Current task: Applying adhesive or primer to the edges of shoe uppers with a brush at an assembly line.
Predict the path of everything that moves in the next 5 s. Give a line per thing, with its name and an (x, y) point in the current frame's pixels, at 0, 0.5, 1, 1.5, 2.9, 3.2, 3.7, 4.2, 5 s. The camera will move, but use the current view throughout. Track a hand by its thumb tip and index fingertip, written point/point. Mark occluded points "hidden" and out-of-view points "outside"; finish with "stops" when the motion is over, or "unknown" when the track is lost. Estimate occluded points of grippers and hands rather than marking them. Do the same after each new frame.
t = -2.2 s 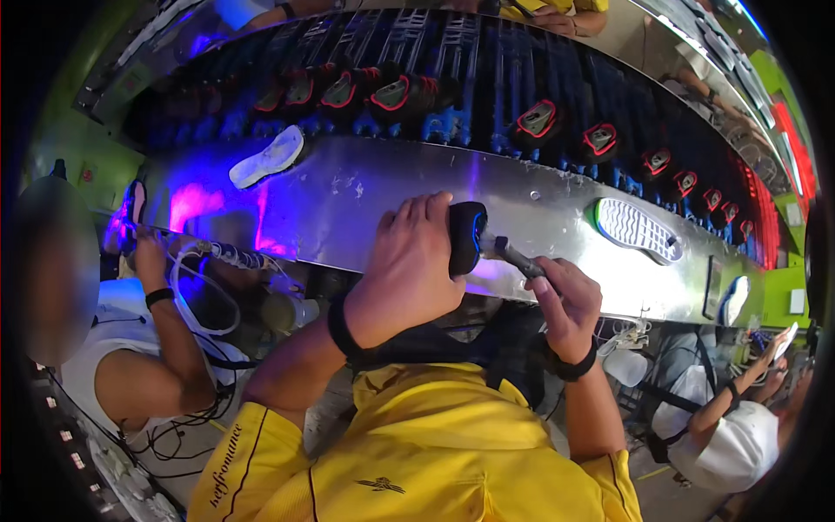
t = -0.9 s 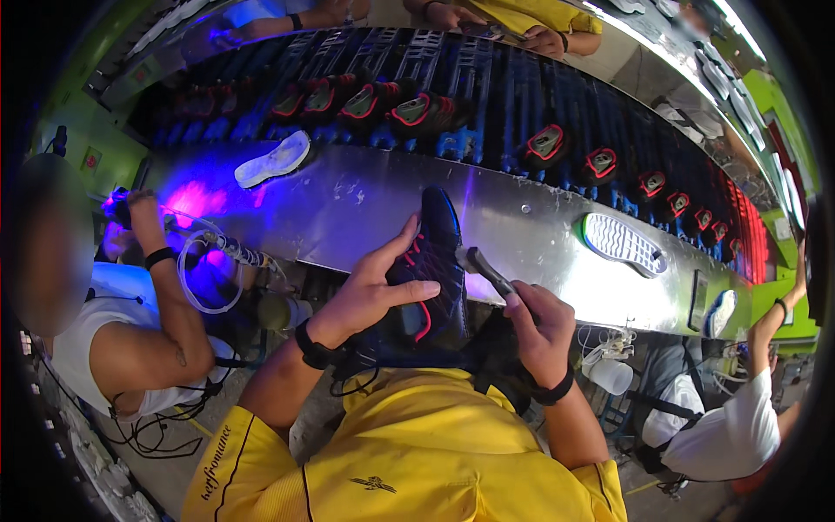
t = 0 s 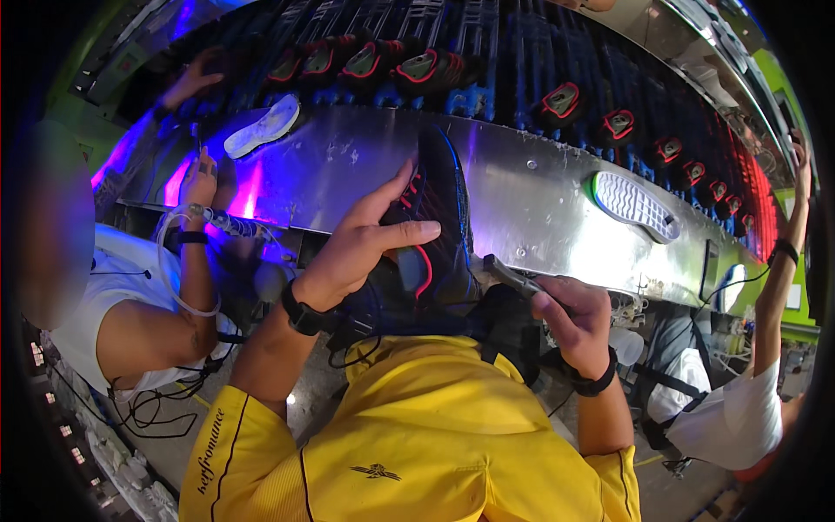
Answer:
dark-handled adhesive brush: (514, 279) (543, 256) (562, 229) (572, 222) (594, 248) (586, 221) (658, 223) (658, 224) (604, 239)
black shoe upper with red trim: (437, 224) (459, 228) (476, 229) (482, 235) (496, 238) (520, 246) (567, 110) (557, 62) (463, 67)
black shoe upper with red trim: (425, 67) (425, 67) (425, 67) (425, 67) (425, 67) (425, 67) (425, 67) (425, 67) (404, 146)
left hand: (431, 228)/(414, 167) (442, 194)/(449, 191) (445, 198)/(467, 221) (471, 229)/(503, 254) (469, 217)/(514, 260) (494, 214)/(537, 217) (573, 102)/(569, 70) (557, 49)/(552, 29) (388, 171)/(403, 121)
right hand: (534, 300)/(532, 288) (574, 281)/(573, 263) (597, 248)/(597, 222) (596, 240)/(594, 217) (615, 269)/(614, 249) (601, 243)/(594, 239) (663, 252)/(659, 248) (665, 256)/(650, 253) (604, 282)/(598, 264)

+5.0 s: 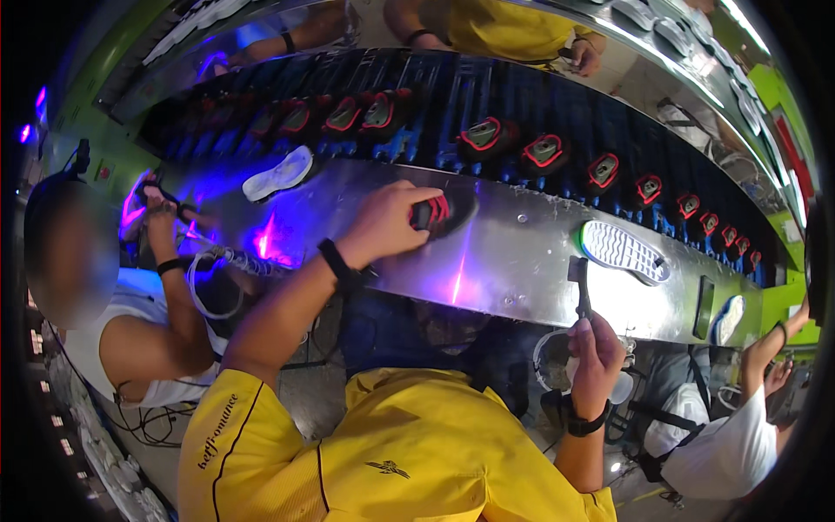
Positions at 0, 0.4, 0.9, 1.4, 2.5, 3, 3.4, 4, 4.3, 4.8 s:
dark-handled adhesive brush: (583, 290) (555, 319) (513, 283) (490, 270) (517, 331) (551, 304) (546, 262) (517, 261) (528, 269) (535, 276)
black shoe upper with red trim: (432, 211) (460, 328) (432, 249) (437, 298) (464, 304) (500, 283) (495, 249) (473, 218) (454, 247) (472, 292)
left hand: (419, 231)/(432, 191) (407, 369)/(430, 329) (426, 295)/(408, 221) (448, 306)/(448, 271) (478, 319)/(485, 279) (492, 301)/(503, 250) (493, 262)/(496, 218) (476, 242)/(479, 186) (468, 262)/(450, 193) (485, 304)/(475, 241)
right hand: (582, 323)/(579, 309) (555, 358)/(548, 344) (524, 312)/(517, 314) (501, 285)/(499, 289) (527, 347)/(520, 341) (565, 324)/(568, 312) (555, 278)/(555, 266) (526, 278)/(525, 269) (537, 289)/(535, 281) (546, 298)/(547, 288)

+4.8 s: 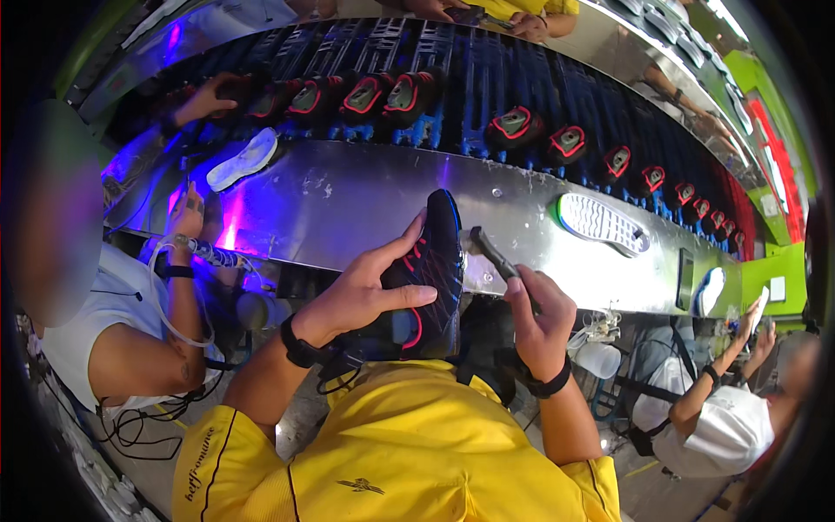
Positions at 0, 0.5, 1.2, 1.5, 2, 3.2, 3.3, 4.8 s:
dark-handled adhesive brush: (496, 257) (496, 297) (537, 272) (549, 264) (560, 267) (626, 252) (625, 250) (513, 264)
black shoe upper with red trim: (431, 277) (434, 265) (465, 257) (479, 262) (497, 271) (559, 102) (557, 99) (477, 99)
black shoe upper with red trim: (406, 95) (406, 95) (406, 95) (406, 95) (406, 95) (406, 95) (406, 95) (385, 216)
left hand: (432, 297)/(419, 218) (432, 268)/(417, 204) (442, 223)/(449, 238) (450, 243)/(465, 250) (470, 266)/(496, 291) (552, 119)/(550, 90) (553, 113)/(554, 84) (418, 251)/(386, 183)
right hand: (510, 285)/(512, 272) (517, 315)/(514, 304) (568, 293)/(566, 274) (580, 281)/(578, 261) (579, 282)/(575, 263) (633, 272)/(626, 269) (632, 272)/(625, 268) (527, 289)/(526, 282)

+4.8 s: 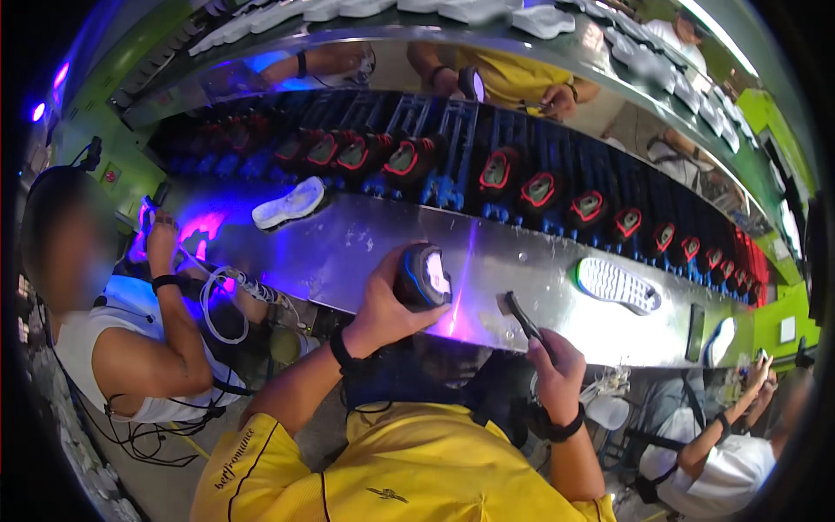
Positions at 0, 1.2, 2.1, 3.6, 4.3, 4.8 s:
dark-handled adhesive brush: (523, 320) (464, 341) (505, 352) (502, 304) (481, 299) (480, 302)
black shoe upper with red trim: (423, 277) (416, 342) (460, 327) (465, 294) (439, 260) (421, 289)
left hand: (446, 306)/(424, 249) (427, 350)/(426, 323) (457, 331)/(453, 288) (445, 302)/(449, 253) (440, 280)/(441, 230) (421, 302)/(401, 236)
right hand: (534, 341)/(534, 335) (479, 360)/(473, 363) (513, 372)/(515, 361) (513, 323)/(515, 309) (488, 316)/(489, 304) (489, 328)/(488, 319)

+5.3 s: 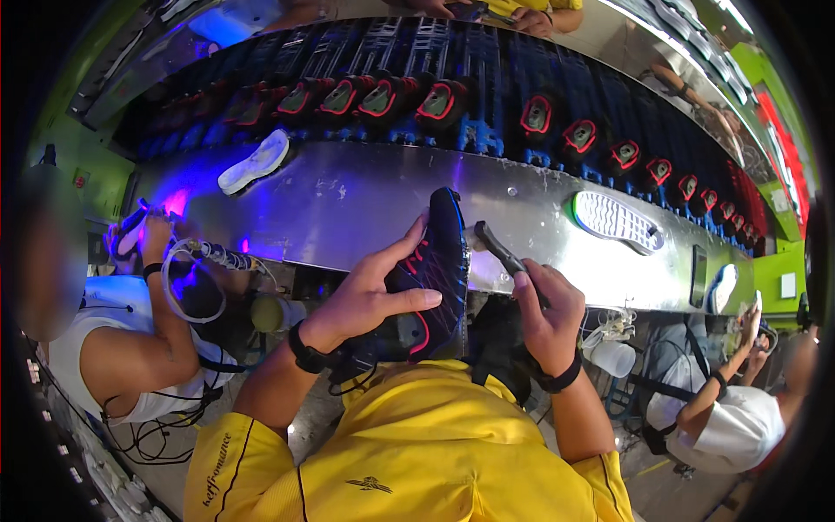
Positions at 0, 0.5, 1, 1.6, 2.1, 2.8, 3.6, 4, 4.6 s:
dark-handled adhesive brush: (502, 253) (495, 301) (507, 305) (517, 297) (536, 275) (556, 261) (572, 274) (582, 241) (655, 245)
black shoe upper with red trim: (434, 277) (427, 262) (431, 252) (436, 253) (456, 263) (474, 270) (485, 273) (520, 260) (574, 111)
left hand: (437, 300)/(422, 219) (428, 272)/(414, 203) (432, 250)/(416, 195) (433, 234)/(430, 198) (440, 232)/(449, 244) (447, 251)/(481, 285) (466, 261)/(508, 295) (507, 234)/(542, 235) (591, 112)/(584, 83)
right hand: (517, 280)/(519, 268) (515, 320)/(513, 307) (527, 327)/(527, 314) (540, 322)/(539, 307) (567, 296)/(565, 275) (584, 279)/(582, 255) (585, 291)/(585, 274) (598, 270)/(600, 259) (658, 268)/(653, 260)

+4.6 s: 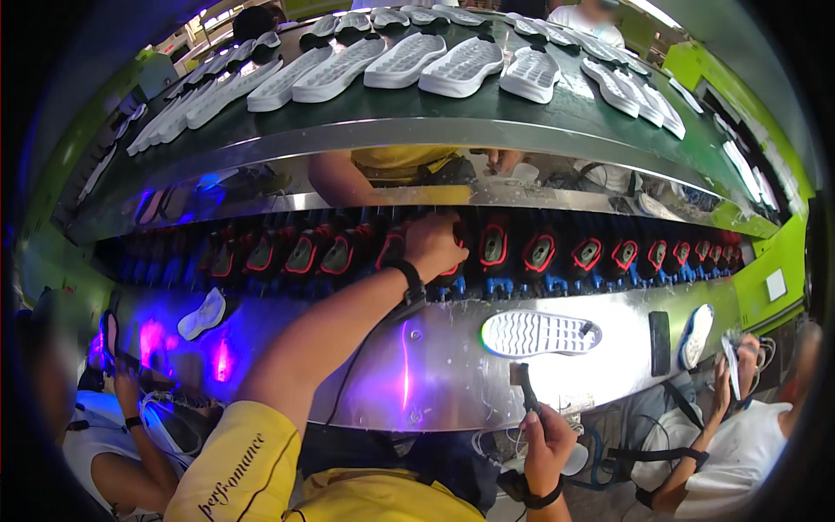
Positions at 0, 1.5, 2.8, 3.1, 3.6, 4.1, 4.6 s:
dark-handled adhesive brush: (528, 391) (455, 451) (358, 415) (342, 420) (326, 418) (327, 446) (333, 463)
black shoe upper with red trim: (451, 251) (382, 300) stops
black shoe upper with red trim: (394, 247) (379, 398) (318, 397) (327, 423) (324, 432) (324, 432) (335, 426)
left hand: (463, 251)/(455, 219) (328, 446)/(344, 419) (290, 436)/(265, 400) (289, 452)/(265, 426) (291, 457)/(271, 434) (295, 457)/(274, 435) (304, 455)/(279, 429)
right hand: (528, 417)/(527, 406) (455, 482)/(459, 466) (367, 443)/(370, 433) (352, 439)/(351, 440) (336, 434)/(339, 429) (338, 463)/(336, 463) (342, 479)/(341, 471)

